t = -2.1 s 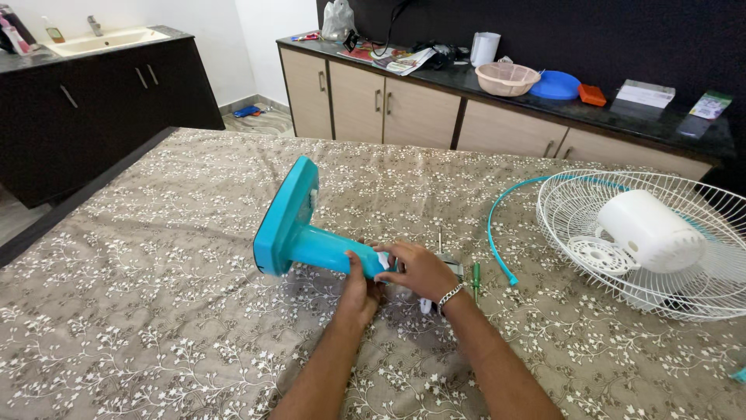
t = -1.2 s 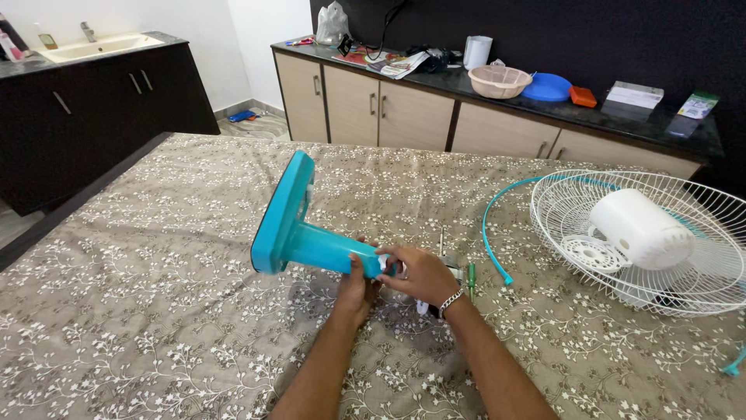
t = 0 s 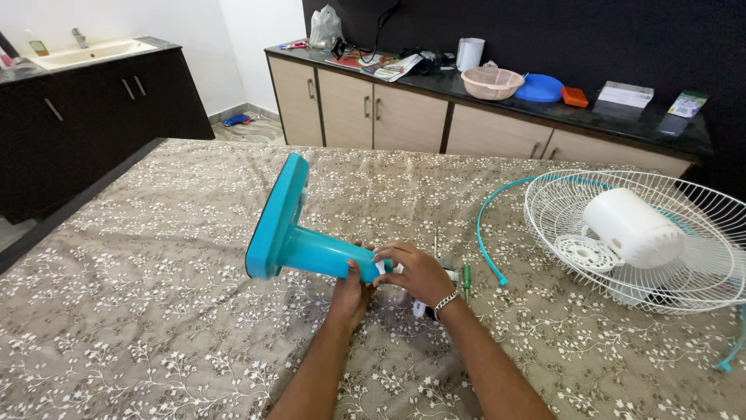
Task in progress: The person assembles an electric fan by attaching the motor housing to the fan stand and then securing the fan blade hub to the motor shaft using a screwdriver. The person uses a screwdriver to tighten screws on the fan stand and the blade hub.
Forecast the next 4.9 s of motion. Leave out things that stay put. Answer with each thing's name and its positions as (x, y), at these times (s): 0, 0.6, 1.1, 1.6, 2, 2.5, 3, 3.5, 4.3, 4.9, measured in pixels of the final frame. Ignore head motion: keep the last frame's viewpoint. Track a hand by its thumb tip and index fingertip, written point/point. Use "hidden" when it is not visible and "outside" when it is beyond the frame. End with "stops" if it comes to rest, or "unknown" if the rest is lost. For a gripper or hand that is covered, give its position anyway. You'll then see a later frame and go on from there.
green-handled screwdriver: (466, 281) (466, 281) (466, 281) (466, 281) (466, 281) (466, 278) (466, 276) (440, 239) (404, 256) (403, 254)
left hand: (349, 261)/(358, 245) (349, 262)/(358, 245) (349, 262)/(358, 245) (350, 260)/(358, 244) (352, 262)/(359, 247) (356, 259)/(361, 247) (366, 262)/(357, 246) stops
right hand: (374, 283)/(378, 260) (381, 278)/(379, 257) (375, 288)/(385, 281) (383, 279)/(380, 259) (393, 275)/(374, 261) (394, 262)/(392, 246) (461, 281)/(470, 271) (443, 240)/(440, 239) (404, 262)/(408, 250) (406, 263)/(408, 235)

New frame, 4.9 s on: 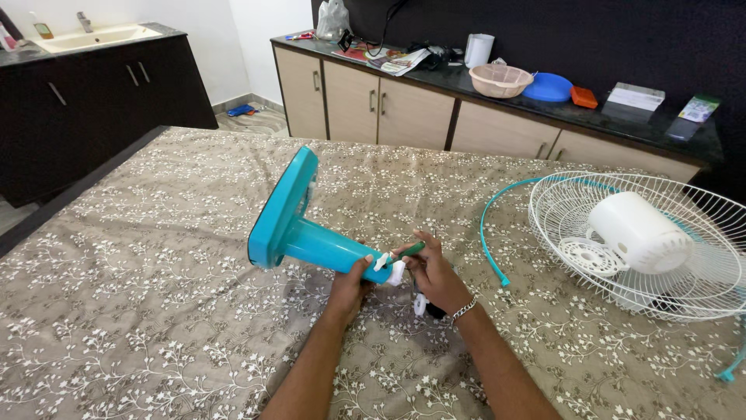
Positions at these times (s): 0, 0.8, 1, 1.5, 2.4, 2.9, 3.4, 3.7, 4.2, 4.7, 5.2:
left hand: (367, 259)/(362, 245) (368, 257)/(363, 243) (369, 257)/(362, 243) (369, 259)/(364, 244) (371, 259)/(367, 243) (371, 258)/(367, 245) (370, 259)/(369, 255) stops
right hand: (409, 262)/(412, 232) (405, 258)/(402, 237) (405, 259)/(405, 240) (411, 259)/(415, 227) (405, 263)/(412, 230) (403, 264)/(407, 242) (408, 261)/(411, 229) (406, 261)/(407, 238) (406, 261)/(406, 243) (399, 268)/(401, 242) (401, 271)/(400, 259)

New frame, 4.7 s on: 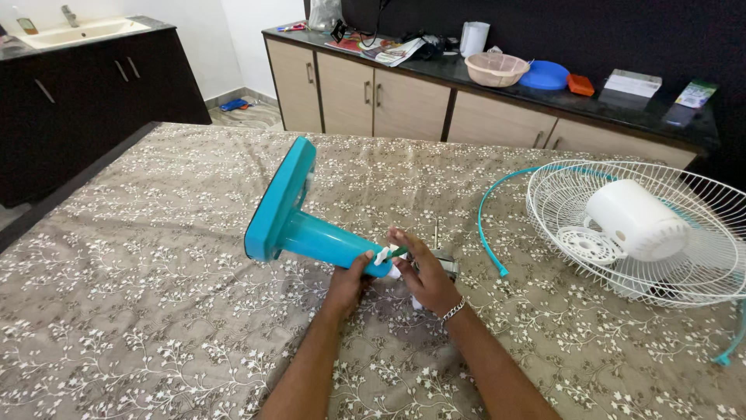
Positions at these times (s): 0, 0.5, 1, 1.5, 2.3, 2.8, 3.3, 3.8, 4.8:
green-handled screwdriver: (397, 252) (403, 260) (400, 253) (416, 253) (405, 247) stops
right hand: (397, 264)/(399, 238) (400, 266)/(399, 255) (399, 261)/(399, 237) (404, 253)/(420, 243) (401, 256)/(410, 226) (403, 257)/(408, 229) (404, 256)/(405, 231) (401, 252)/(405, 229) (397, 260)/(398, 235)

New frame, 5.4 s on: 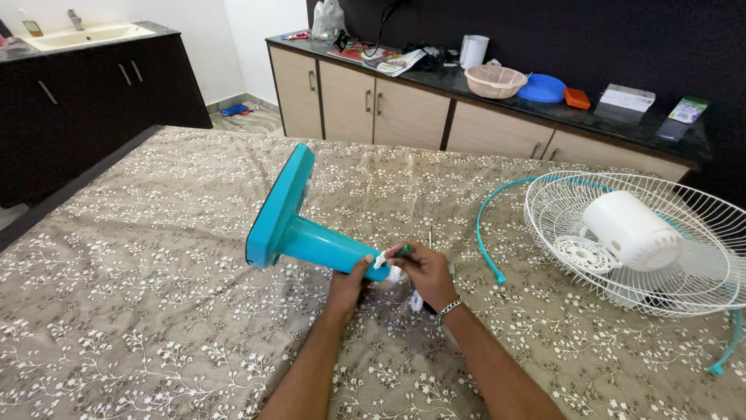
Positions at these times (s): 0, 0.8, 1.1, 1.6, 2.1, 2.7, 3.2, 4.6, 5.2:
green-handled screwdriver: (401, 252) (398, 254) (398, 252) (401, 249) (404, 249) (407, 249) (408, 250) (501, 279) (500, 300)
left hand: (367, 258)/(365, 255) (368, 258)/(366, 255) (368, 258)/(366, 256) (366, 257)/(363, 254) (365, 258)/(362, 254) (365, 258)/(359, 252) (365, 258)/(361, 254) (363, 252)/(362, 253) (342, 248)/(343, 248)
right hand: (396, 261)/(392, 252) (398, 264)/(407, 227) (397, 259)/(395, 250) (398, 259)/(400, 231) (397, 257)/(392, 249) (400, 259)/(405, 232) (399, 260)/(393, 248) (476, 271)/(492, 257) (504, 272)/(506, 275)

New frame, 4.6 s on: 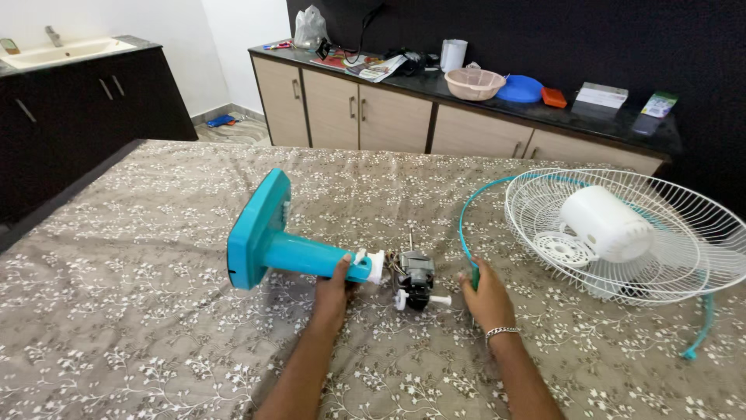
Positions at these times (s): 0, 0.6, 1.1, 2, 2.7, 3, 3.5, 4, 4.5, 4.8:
teal fan stand: (286, 245) (282, 249) (281, 254) (284, 243) (276, 246) (271, 240) (270, 247) (253, 259) (255, 256) (258, 251)
green-handled screwdriver: (476, 280) (474, 303) stops
metal fan motor: (415, 279) (415, 279) (415, 279) (424, 276) (411, 277) (410, 251) (410, 270) (409, 276) stops
left hand: (347, 257)/(347, 259) (326, 254)/(327, 254) (284, 253)/(269, 259) (283, 255)/(285, 249) (291, 252)/(285, 244) (290, 258)/(285, 252) (261, 266)/(281, 246) (259, 261)/(284, 251) (279, 251)/(286, 247) (297, 249)/(262, 268)
right hand: (459, 272)/(473, 258) (485, 272)/(488, 275) (511, 271)/(511, 278) (415, 234)/(414, 238) (401, 223)/(399, 233) (396, 229)/(398, 226) (400, 267)/(397, 257) (397, 291)/(393, 274) (401, 297)/(396, 273) (404, 299)/(395, 273)

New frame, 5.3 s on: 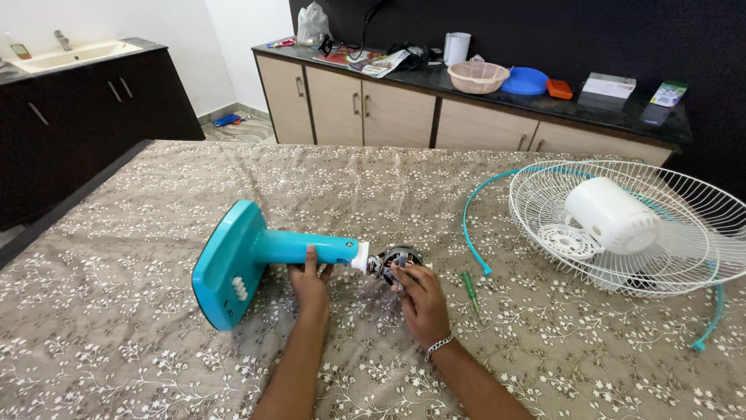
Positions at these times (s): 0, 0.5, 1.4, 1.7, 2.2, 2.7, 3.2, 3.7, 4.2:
white round perforated cover plate: (568, 241) (568, 241) (568, 241) (568, 241) (565, 237) (566, 237) (538, 198) (446, 248) (413, 264)
left hand: (310, 249)/(300, 244) (355, 268)/(335, 255) (399, 288)/(395, 245) (407, 287)/(393, 243) (413, 286)/(391, 245) (410, 286)/(390, 248) (411, 288)/(389, 248) (411, 287)/(390, 247) (402, 277)/(381, 239)
right hand: (402, 289)/(392, 265) (400, 290)/(394, 271) (400, 284)/(398, 274) (406, 283)/(413, 263) (573, 254)/(563, 239) (588, 257)/(577, 243) (559, 215)/(562, 206) (446, 269)/(458, 245) (415, 285)/(427, 265)

